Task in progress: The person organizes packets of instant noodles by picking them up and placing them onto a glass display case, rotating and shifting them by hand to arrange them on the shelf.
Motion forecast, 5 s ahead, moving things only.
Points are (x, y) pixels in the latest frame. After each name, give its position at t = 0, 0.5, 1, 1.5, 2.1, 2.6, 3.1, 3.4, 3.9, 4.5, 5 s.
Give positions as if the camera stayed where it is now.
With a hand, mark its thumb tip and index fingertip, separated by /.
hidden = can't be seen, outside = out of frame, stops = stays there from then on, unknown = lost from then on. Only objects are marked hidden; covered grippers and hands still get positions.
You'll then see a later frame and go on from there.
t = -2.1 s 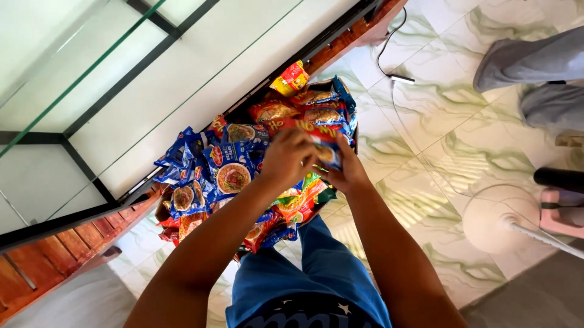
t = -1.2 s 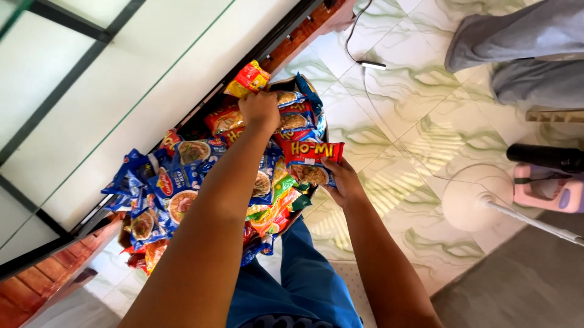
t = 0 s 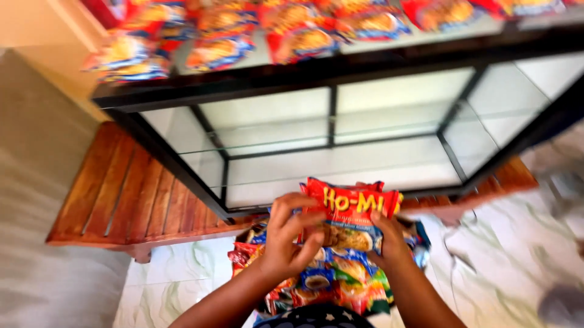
red and blue Ho-Mi noodle packet: (345, 186) (213, 129) outside (249, 24) (243, 30) (247, 43) (239, 44) (230, 50) (211, 43) (206, 46) (198, 47)
red and blue Ho-Mi noodle packet: (351, 217) (205, 162) outside (239, 2) (229, 2) (215, 9) (225, 13) (237, 21) (231, 19) (217, 17) (147, 20)
left hand: (323, 237)/(319, 213) (203, 154)/(166, 113) outside outside outside (215, 10)/outside (247, 26)/(237, 6) (243, 15)/(250, 1) (241, 17)/(254, 2) outside (160, 9)/(171, 5)
right hand: (375, 213)/(360, 201) (252, 155)/(253, 121) outside outside outside (261, 28)/(275, 11) (250, 43)/(262, 15) (256, 80)/(248, 27) (231, 52)/(241, 34) (231, 78)/(233, 34) (224, 60)/(230, 42)

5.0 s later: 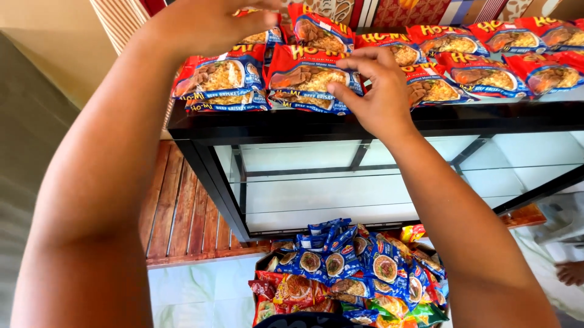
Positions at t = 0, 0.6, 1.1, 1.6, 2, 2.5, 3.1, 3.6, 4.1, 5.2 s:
red and blue Ho-Mi noodle packet: (312, 73) (301, 60) stops
red and blue Ho-Mi noodle packet: hidden hidden hidden (426, 279) (429, 285) (424, 298) (434, 275) (480, 224) (412, 164) (348, 15)
red and blue Ho-Mi noodle packet: hidden hidden hidden (408, 260) (408, 260) (419, 262) (429, 235) (381, 254) (337, 207) (314, 119)
left hand: (275, 19)/(275, 12) (288, 85)/(284, 57) (391, 240)/(399, 234) (392, 275)/(393, 273) (418, 281)/(418, 276) (428, 273)/(427, 267) (431, 235)/(430, 229) (409, 215)/(414, 206) (375, 162)/(367, 145) (385, 109)/(385, 63)
right hand: (329, 88)/(340, 67) (369, 103)/(386, 73) (418, 230)/(424, 216) (426, 295)/(422, 294) (424, 301)/(426, 296) (424, 301)/(423, 304) (440, 288)/(443, 287) (460, 248)/(474, 239) (410, 201)/(438, 173) (360, 17)/outside

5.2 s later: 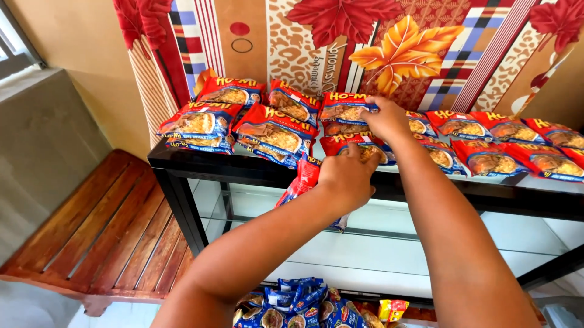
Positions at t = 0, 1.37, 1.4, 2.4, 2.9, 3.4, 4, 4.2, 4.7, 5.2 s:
red and blue Ho-Mi noodle packet: (348, 109) hidden hidden (357, 117) (357, 117) hidden hidden hidden hidden hidden
red and blue Ho-Mi noodle packet: (308, 190) (378, 134) (379, 133) (380, 127) (359, 139) hidden hidden hidden hidden hidden
left hand: (372, 192)/(375, 152) (365, 83)/(362, 89) (367, 91)/(358, 90) (373, 160)/(376, 114) (341, 158)/(348, 140) unknown
right hand: (359, 112)/(370, 99) (405, 135)/(411, 112) (407, 132)/(414, 110) (402, 123)/(407, 112) (371, 156)/(378, 136) (409, 201)/(417, 187) outside/(344, 327) outside outside outside

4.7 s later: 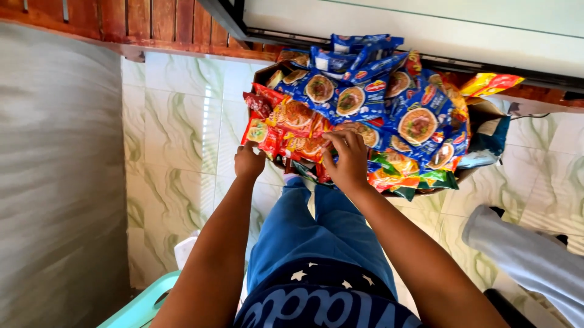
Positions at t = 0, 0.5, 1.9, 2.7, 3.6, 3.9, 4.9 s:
red and yellow Ho-Mi noodle packet: (490, 85) (490, 85) (490, 85) (490, 85) (507, 105) (517, 123) outside
red and yellow Ho-Mi noodle packet: (457, 90) (457, 90) (457, 90) (457, 90) (465, 88) (468, 96) hidden
left hand: (263, 154)/(256, 146) (269, 150)/(258, 139) (435, 131)/(441, 83) (472, 126)/(478, 109) (446, 90)/(445, 71) (455, 78)/(451, 76) outside
right hand: (326, 150)/(325, 136) (320, 169)/(319, 155) (459, 166)/(475, 151) (474, 104)/(483, 99) (511, 113)/(516, 115) (524, 129)/(531, 128) outside

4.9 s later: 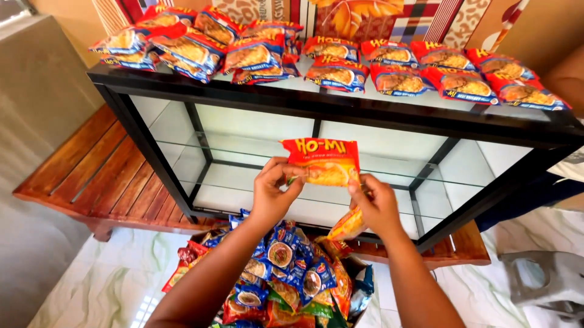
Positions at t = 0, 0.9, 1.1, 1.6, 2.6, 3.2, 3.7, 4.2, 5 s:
red and yellow Ho-Mi noodle packet: (349, 224) (402, 78) (414, 60) (417, 58) (409, 22) (378, 32) (359, 47) (358, 49) hidden
red and yellow Ho-Mi noodle packet: (322, 161) (367, 27) (362, 25) (364, 33) hidden hidden (355, 26) hidden hidden
left hand: (302, 179)/(303, 172) (348, 31)/(339, 24) (340, 33)/(337, 27) (342, 42)/(339, 35) (399, 17)/outside (352, 46)/(355, 30) (330, 53)/(330, 46) (329, 68)/(330, 67) (273, 242)/(273, 232)
right hand: (349, 186)/(350, 188) (396, 43)/(398, 41) (390, 37)/(388, 37) (396, 30)/(397, 29) (407, 20)/outside (394, 30)/(400, 34) (365, 52)/(376, 53) (383, 45)/(391, 46) (304, 247)/(316, 228)

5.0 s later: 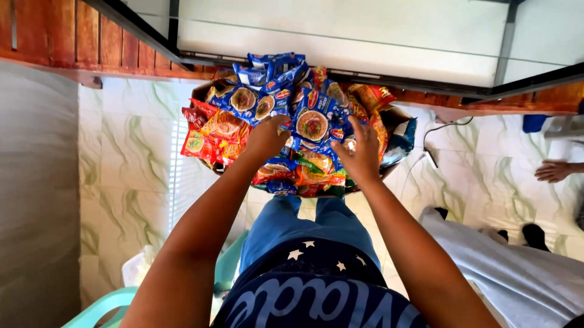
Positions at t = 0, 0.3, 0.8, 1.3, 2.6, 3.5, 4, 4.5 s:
blue Lucky Me noodle packet: (312, 125) (319, 124) (337, 133) (340, 150) stops
red and blue Ho-Mi noodle packet: hidden hidden hidden hidden (401, 134) (413, 139) (414, 141) (420, 147)
red and orange Ho-Mi noodle packet: (372, 97) (372, 97) (372, 97) (372, 97) (372, 97) (376, 96) (361, 96) (383, 138)
left hand: (290, 134)/(289, 117) (293, 148)/(297, 126) (313, 132)/(321, 121) (371, 114)/(374, 109) (369, 107)/(368, 105) (383, 106)/(399, 93) (374, 109)/(371, 110) (396, 131)/(386, 127)
right hand: (332, 143)/(350, 118) (301, 154)/(309, 118) (332, 149)/(336, 125) (374, 150)/(378, 142) (398, 146)/(400, 141) (412, 149)/(410, 151) (415, 152)/(412, 154) (420, 157)/(417, 159)

